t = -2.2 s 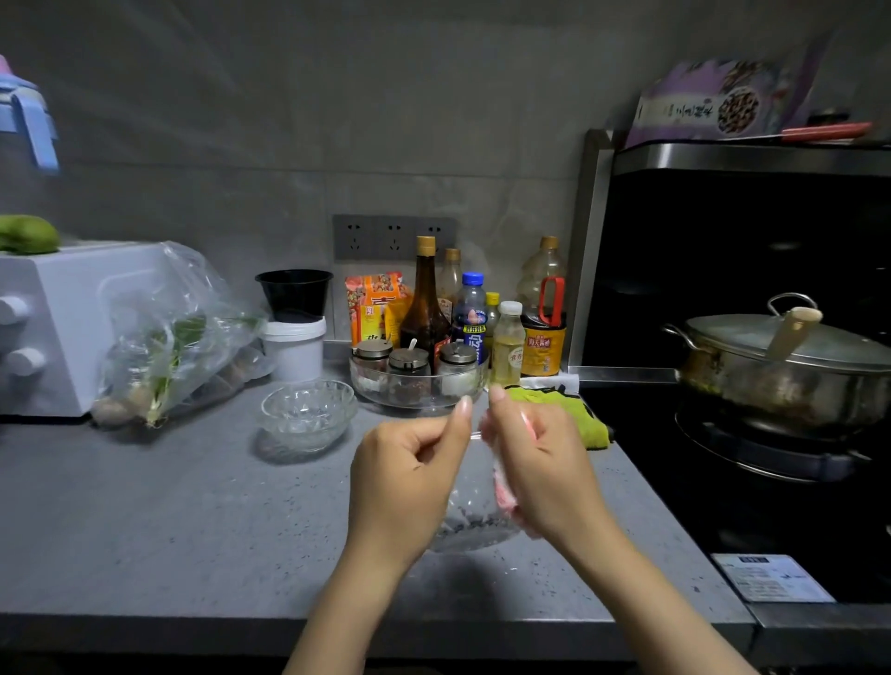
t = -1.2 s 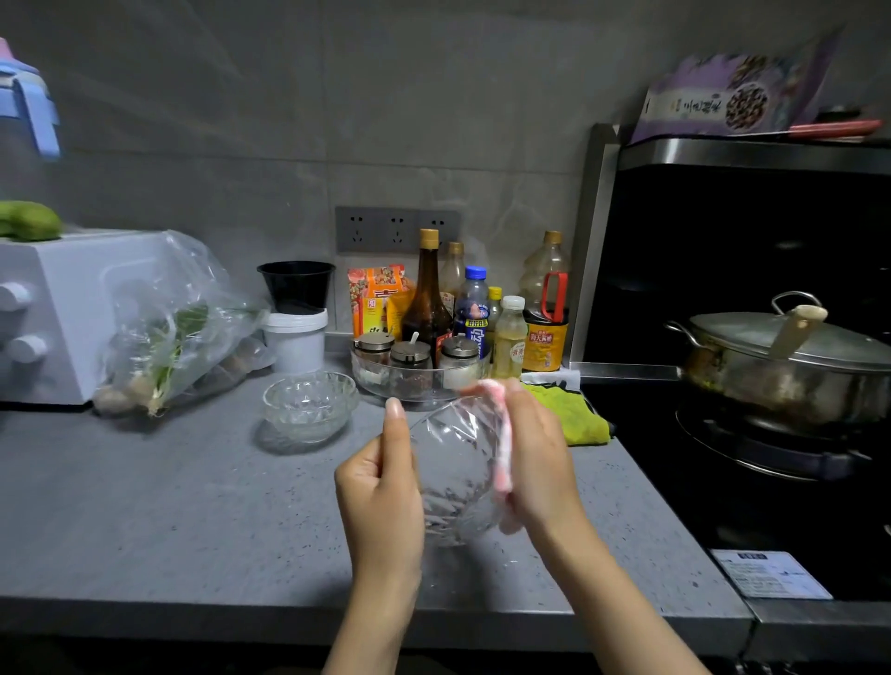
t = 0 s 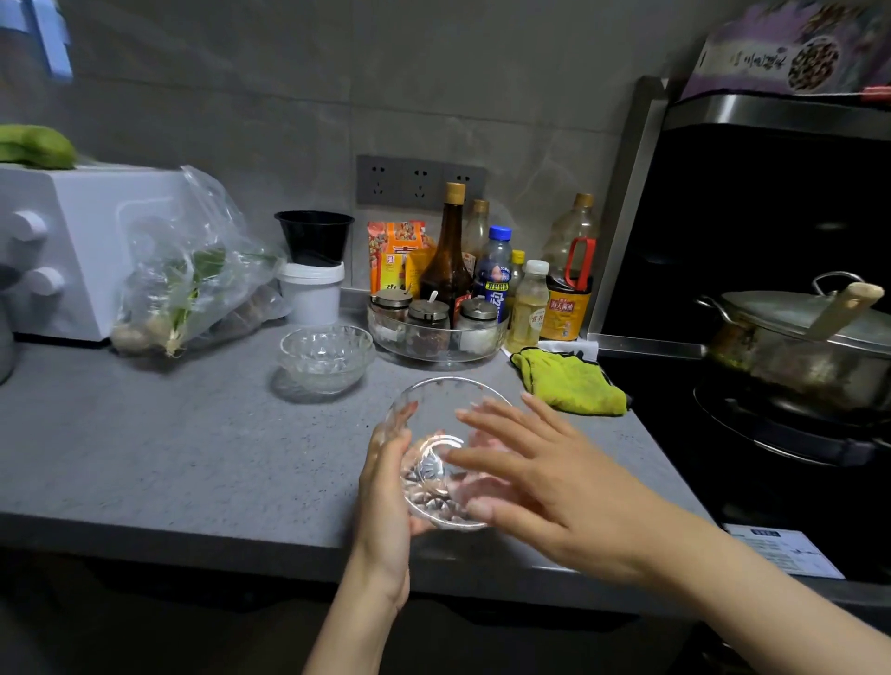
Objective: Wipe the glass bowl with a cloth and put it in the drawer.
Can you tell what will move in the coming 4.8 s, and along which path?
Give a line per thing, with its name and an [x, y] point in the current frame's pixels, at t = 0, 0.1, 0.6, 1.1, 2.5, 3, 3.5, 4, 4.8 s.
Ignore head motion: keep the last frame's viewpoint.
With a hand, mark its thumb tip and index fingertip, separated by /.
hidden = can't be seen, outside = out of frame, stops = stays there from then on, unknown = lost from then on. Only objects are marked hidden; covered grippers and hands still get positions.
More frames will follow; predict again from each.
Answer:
patterned clear glass bowl: [448, 452] [450, 447] [459, 460] [468, 463] [487, 445] [488, 460] [483, 466] [478, 462] [501, 437]
pink and white striped cloth: [487, 473] [489, 459] [496, 458] [499, 487] [526, 464] [539, 462] [533, 464] [519, 467] [502, 483]
left hand: [406, 427]/[425, 393] [406, 424]/[415, 388] [421, 428]/[429, 394] [423, 430]/[429, 401] [484, 441]/[460, 388] [458, 428]/[473, 394] [459, 435]/[471, 406] [449, 433]/[467, 399] [489, 437]/[477, 390]
right hand: [466, 500]/[429, 443] [453, 557]/[430, 465] [510, 508]/[473, 451] [482, 564]/[458, 504] [509, 510]/[487, 486] [536, 505]/[511, 485] [536, 514]/[505, 483] [522, 519]/[487, 489] [501, 499]/[488, 495]

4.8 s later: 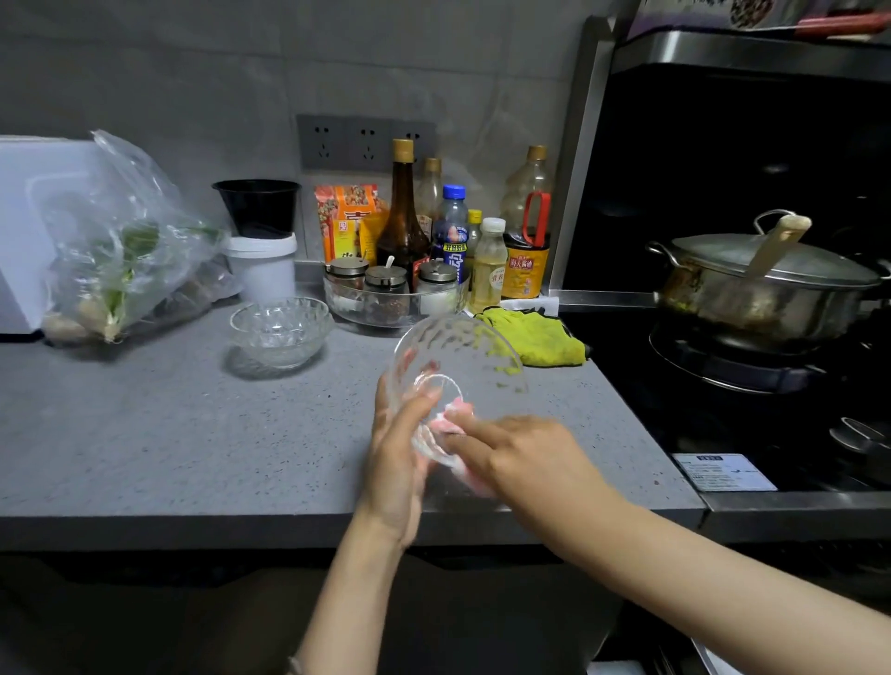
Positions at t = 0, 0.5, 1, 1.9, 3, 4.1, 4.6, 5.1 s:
patterned clear glass bowl: [454, 390] [471, 450] [459, 442] [452, 422] [463, 424] [426, 402] [430, 376] [462, 370]
pink and white striped cloth: [459, 434] [480, 390] [467, 387] [455, 434] [486, 421] [446, 364] [461, 375] [466, 367]
left hand: [440, 390]/[429, 347] [439, 393]/[475, 386] [420, 387]/[468, 390] [405, 382]/[436, 372] [409, 362]/[449, 363] [364, 351]/[417, 349] [373, 337]/[411, 360] [407, 338]/[452, 342]
right hand: [457, 449]/[447, 447] [514, 429]/[465, 396] [504, 509]/[438, 415] [432, 544]/[403, 454] [468, 445]/[462, 439] [453, 400]/[444, 334] [456, 424]/[444, 367] [440, 430]/[413, 371]

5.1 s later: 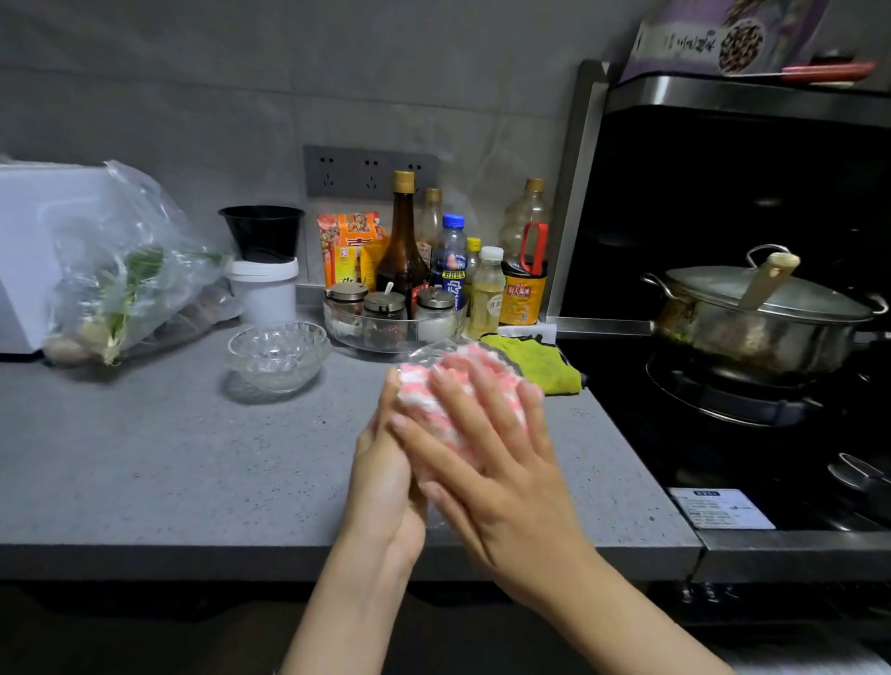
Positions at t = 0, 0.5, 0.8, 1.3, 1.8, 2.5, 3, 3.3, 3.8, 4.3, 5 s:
patterned clear glass bowl: [452, 404] [461, 427] [444, 435] [712, 527] outside outside outside outside outside outside hidden
pink and white striped cloth: [457, 401] [543, 413] [577, 471] [655, 492] [655, 492] [655, 492] [655, 492] [655, 492] [655, 492] [655, 492] [609, 487]
left hand: [400, 370]/[445, 373] [409, 363]/[426, 383] [398, 389]/[411, 389] [694, 460]/[667, 494] outside outside outside outside outside outside [575, 478]/[569, 456]
right hand: [429, 464]/[404, 404] [533, 377]/[515, 363] [562, 472]/[559, 460] [778, 474]/[702, 447] outside outside outside outside outside outside [610, 516]/[610, 487]

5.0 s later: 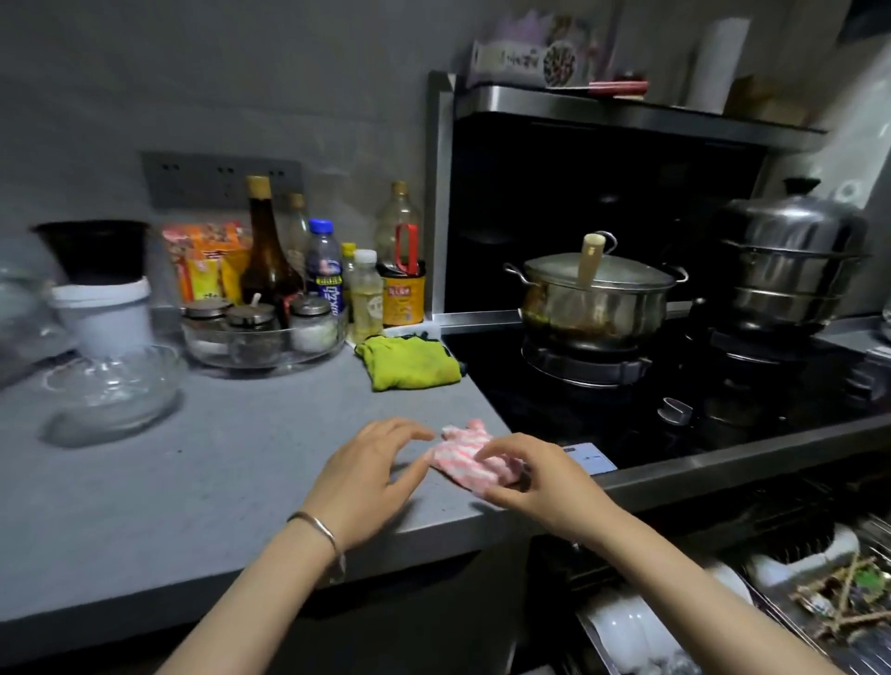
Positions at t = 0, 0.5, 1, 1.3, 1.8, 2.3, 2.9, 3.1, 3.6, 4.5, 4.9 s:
pink and white striped cloth: [473, 459] [405, 423] [292, 404] [213, 422] [217, 414] [281, 366] [309, 341] [352, 334] [338, 331] [365, 365] [318, 357]
patterned clear glass bowl: [116, 387] [116, 387] [116, 387] [116, 387] [118, 379] [139, 332] [327, 383] [336, 383] [320, 385] [312, 394] [287, 395]
left hand: [432, 455]/[436, 438] [394, 406]/[383, 375] [272, 371]/[279, 365] [240, 364]/[249, 360] [142, 385]/[149, 387] [119, 305]/[147, 318] [280, 322]/[315, 359] [286, 320]/[324, 372] [262, 319]/[300, 377] [221, 341]/[271, 391] [237, 302]/[231, 396]
right hand: [476, 486]/[476, 460] [416, 373]/[414, 382] [284, 346]/[299, 369] [178, 378]/[153, 404] [211, 383]/[186, 385] [277, 326]/[265, 327] [316, 322]/[314, 272] [335, 309]/[328, 289] [319, 313]/[307, 287] [347, 317]/[332, 353] [313, 288]/[309, 362]

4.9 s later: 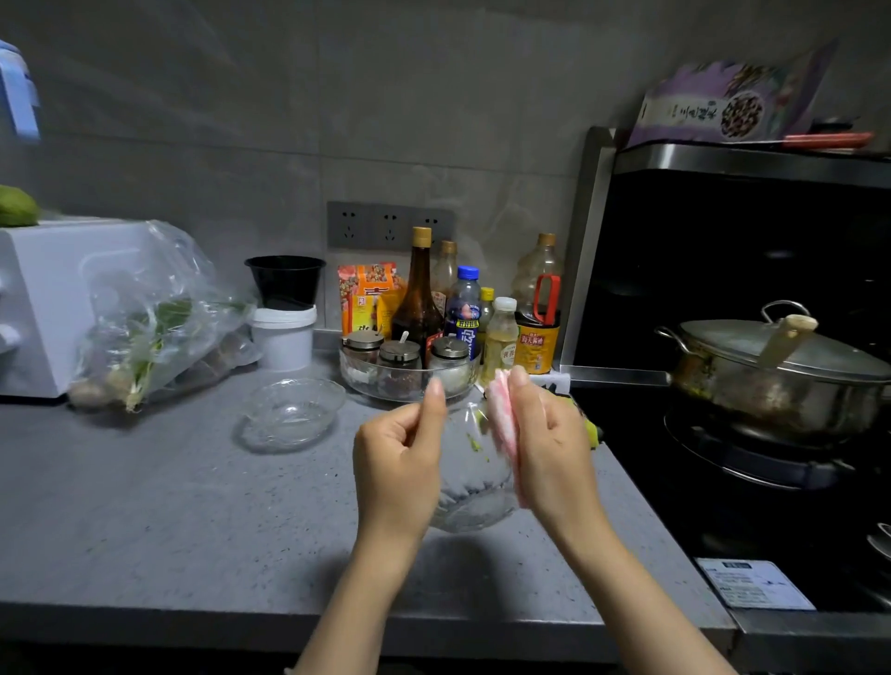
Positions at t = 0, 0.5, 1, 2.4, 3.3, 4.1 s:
pink and white striped cloth: [505, 431] [501, 434] [512, 433] [512, 429] [546, 422] [504, 427]
patterned clear glass bowl: [471, 463] [454, 456] [462, 461] [466, 452] [483, 446] [462, 464]
left hand: [443, 371]/[426, 459] [404, 384]/[427, 471] [416, 389]/[423, 477] [414, 380]/[419, 465] [401, 372]/[452, 416] [417, 392]/[428, 486]
right hand: [508, 362]/[489, 430] [511, 377]/[467, 366] [502, 374]/[470, 386] [518, 370]/[482, 351] [538, 359]/[519, 421] [507, 376]/[462, 363]

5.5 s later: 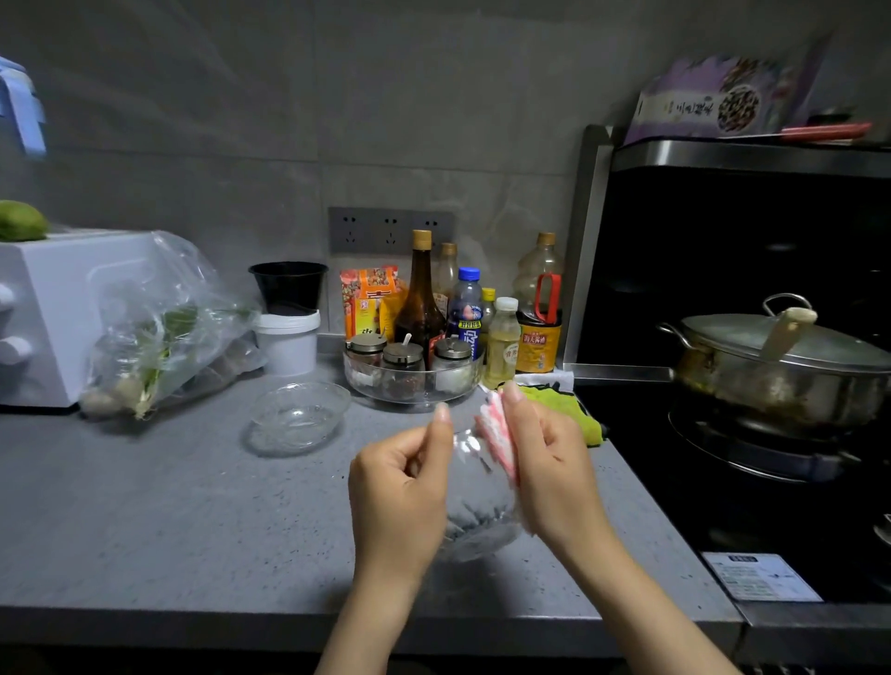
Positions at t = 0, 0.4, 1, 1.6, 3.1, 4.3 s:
pink and white striped cloth: [498, 438] [470, 437] [490, 440] [500, 437] [548, 484] [447, 580]
patterned clear glass bowl: [473, 491] [457, 485] [456, 485] [482, 486] [480, 477] [443, 500]
left hand: [452, 398]/[424, 483] [419, 414]/[446, 491] [407, 414]/[425, 468] [444, 395]/[468, 455] [409, 420]/[441, 429] [398, 484]/[412, 448]
right hand: [503, 379]/[497, 451] [475, 406]/[440, 377] [492, 380]/[463, 422] [482, 387]/[506, 462] [561, 405]/[528, 448] [446, 661]/[390, 544]

